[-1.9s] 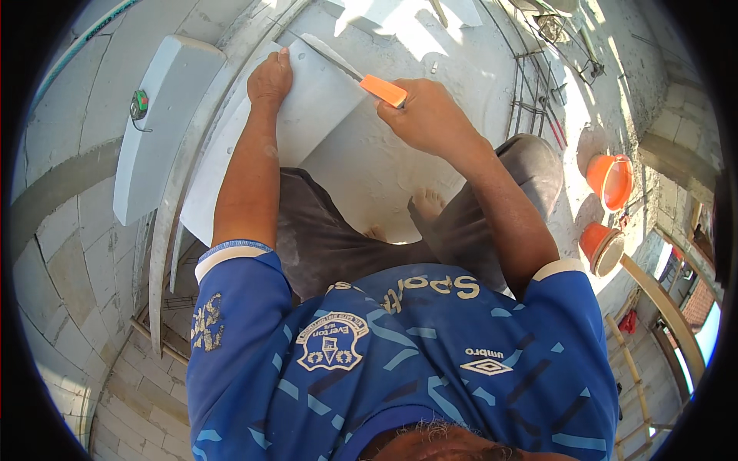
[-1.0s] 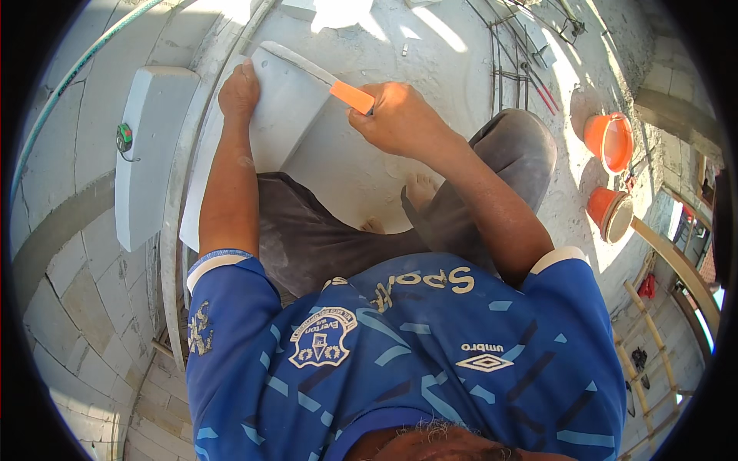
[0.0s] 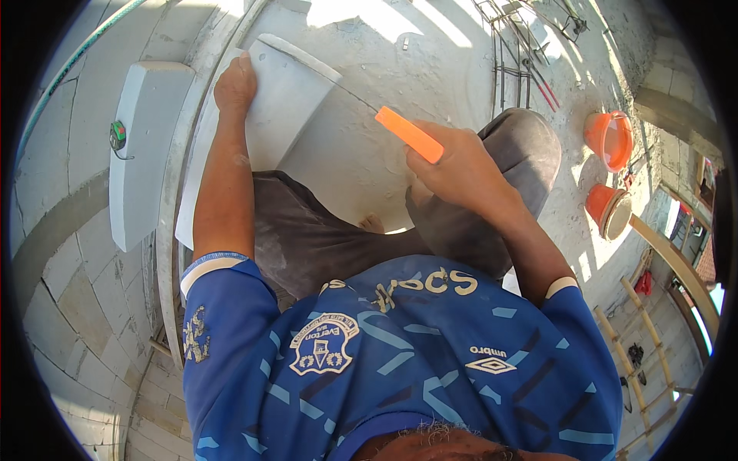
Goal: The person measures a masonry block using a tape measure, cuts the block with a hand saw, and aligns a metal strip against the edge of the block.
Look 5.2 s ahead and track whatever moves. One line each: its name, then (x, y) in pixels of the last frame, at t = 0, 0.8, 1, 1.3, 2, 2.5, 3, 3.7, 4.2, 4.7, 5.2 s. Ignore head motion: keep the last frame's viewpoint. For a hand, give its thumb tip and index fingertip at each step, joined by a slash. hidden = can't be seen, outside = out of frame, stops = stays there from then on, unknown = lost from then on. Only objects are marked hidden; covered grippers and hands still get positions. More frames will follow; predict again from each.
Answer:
hand saw with orange handle: (364, 103) (334, 82) (339, 79) (377, 125) (358, 87) (371, 105) (392, 122) (352, 83) (361, 93) (367, 107) (387, 118)
right hand: (416, 153)/(417, 150) (362, 116)/(373, 121) (367, 114)/(385, 119) (433, 168)/(438, 177) (388, 117)/(406, 133) (413, 141)/(426, 153) (435, 161)/(432, 155) (387, 119)/(398, 126) (403, 126)/(418, 137) (427, 140)/(432, 153) (444, 161)/(446, 172)

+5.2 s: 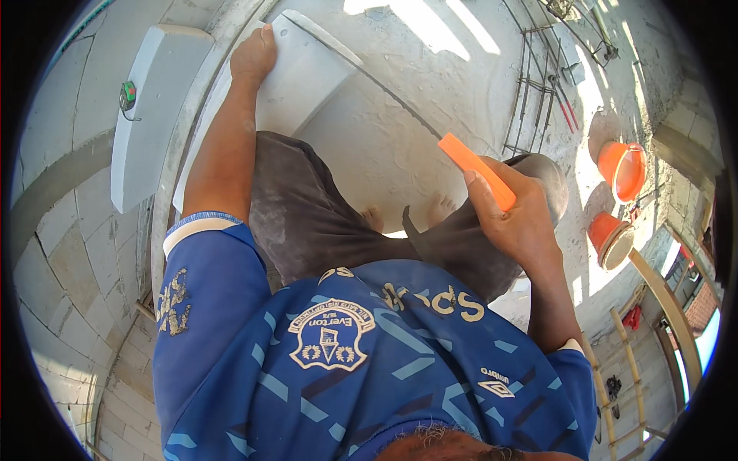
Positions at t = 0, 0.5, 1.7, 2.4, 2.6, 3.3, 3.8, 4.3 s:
hand saw with orange handle: (409, 109) (390, 96) (404, 108) (390, 89) (396, 103) (375, 80) (403, 105) (388, 101)
right hand: (460, 163)/(459, 175) (432, 140)/(434, 142) (452, 158)/(454, 163) (433, 133)/(437, 134) (447, 145)/(445, 142) (429, 113)/(447, 137) (455, 138)/(464, 157) (435, 126)/(448, 149)

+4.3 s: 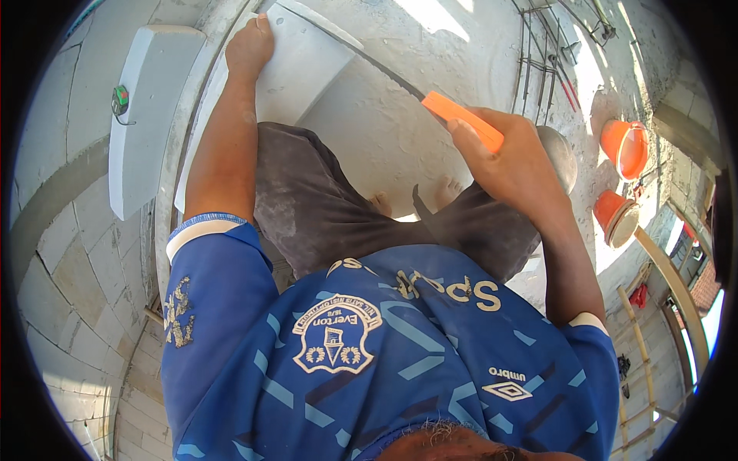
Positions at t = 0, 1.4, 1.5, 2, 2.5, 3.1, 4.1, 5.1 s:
hand saw with orange handle: (402, 83) (390, 53) (416, 88) (418, 98) (395, 72) (395, 73) (407, 98) (393, 55)
left hand: (270, 15)/(265, 25) (293, 10)/(288, 21) (269, 17)/(264, 28) (261, 17)/(257, 28) (281, 9)/(275, 21) (281, 13)/(273, 23) (257, 18)/(252, 28) (288, 7)/(280, 18)
right hand: (452, 107)/(464, 131) (434, 92)/(442, 98) (480, 143)/(476, 142) (478, 142)/(477, 156) (441, 110)/(446, 123) (437, 106)/(441, 107) (470, 150)/(468, 162) (428, 78)/(438, 95)

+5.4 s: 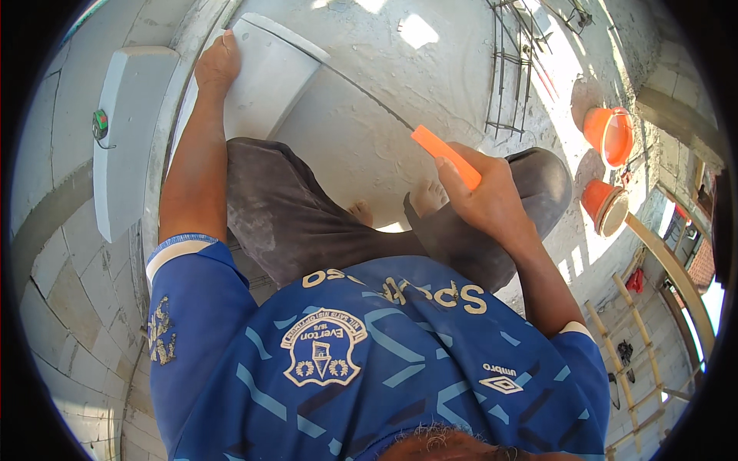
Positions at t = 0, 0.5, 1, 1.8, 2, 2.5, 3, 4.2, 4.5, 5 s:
hand saw with orange handle: (386, 108) (372, 72) (372, 67) (387, 72) (406, 106) (429, 101) (500, 109) (445, 29) (463, 66) (463, 66)
green and black tape measure: (100, 123) (100, 123) (100, 123) (100, 123) (100, 123) (100, 123) (100, 123) (100, 123) (100, 123) (76, 126)
left hand: (229, 33)/(225, 44) (256, 20)/(251, 32) (254, 17)/(248, 27) (254, 19)/(249, 30) (236, 31)/(232, 40) (238, 27)/(234, 38) (248, 25)/(245, 38) (242, 30)/(243, 42) (240, 45)/(236, 46) (126, 101)/(103, 107)
right hand: (434, 146)/(432, 156) (397, 107)/(407, 119) (389, 93)/(403, 107) (408, 126)/(408, 116) (434, 164)/(431, 149) (474, 177)/(472, 160) (569, 165)/(568, 156) (399, 128)/(397, 122) (434, 133)/(434, 119) outside

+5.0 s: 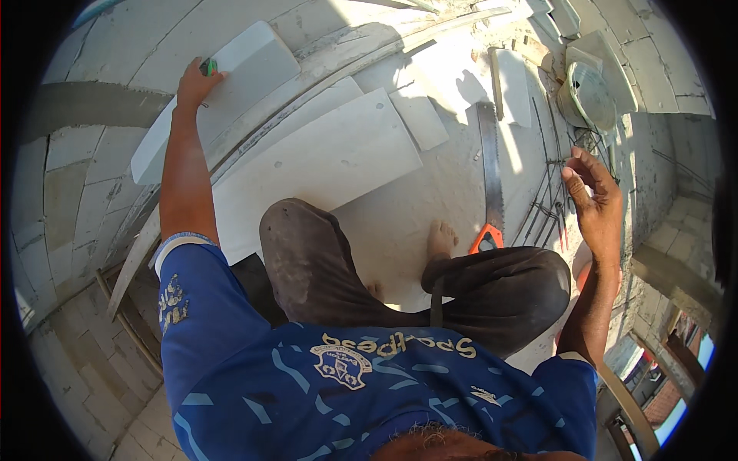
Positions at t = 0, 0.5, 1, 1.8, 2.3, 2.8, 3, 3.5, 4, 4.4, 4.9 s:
green and black tape measure: (209, 68) (292, 90) (450, 156) (367, 124) (329, 133) (337, 172) (371, 168) (381, 163) (391, 177) (395, 198) (517, 252)
left hand: (223, 73)/(198, 58) (302, 96)/(295, 82) (462, 171)/(449, 127) (331, 74)/(370, 79) (329, 137)/(335, 87) (288, 97)/(343, 140) (342, 164)/(363, 126) (415, 204)/(391, 128) (413, 216)/(400, 147) (380, 147)/(423, 154) (539, 193)/(551, 225)
right hand: (567, 171)/(574, 152) (451, 194)/(451, 166) (467, 169)/(462, 164) (424, 182)/(430, 174) (359, 155)/(372, 162) (377, 203)/(368, 163) (394, 190)/(392, 150) (430, 168)/(416, 147) (437, 159)/(450, 157) (441, 149)/(462, 151) (567, 219)/(572, 205)

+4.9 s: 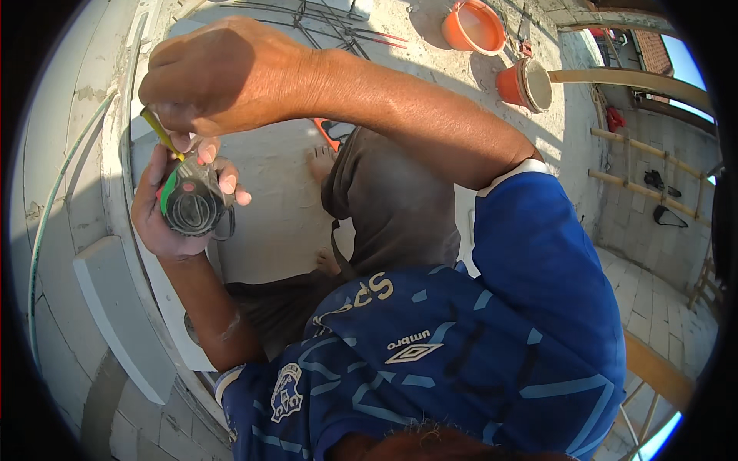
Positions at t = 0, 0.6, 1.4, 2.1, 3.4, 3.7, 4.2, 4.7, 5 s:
green and black tape measure: (191, 198) (90, 285) (156, 370) (177, 367) (205, 347) (206, 357) (201, 349) (225, 361) (245, 356)
left hand: (151, 153)/(185, 139) (73, 267)/(80, 260) (138, 364)/(141, 358) (161, 361)/(163, 356) (189, 345)/(193, 339) (192, 355)/(195, 351) (188, 345)/(193, 344) (211, 355)/(218, 355) (233, 351)/(238, 352)
right hand: (173, 123)/(173, 106) (431, 126)/(431, 128) (357, 138)/(361, 139) (321, 156)/(320, 151) (152, 262)/(150, 259) (157, 258)/(154, 256) (155, 254)/(153, 251) stops

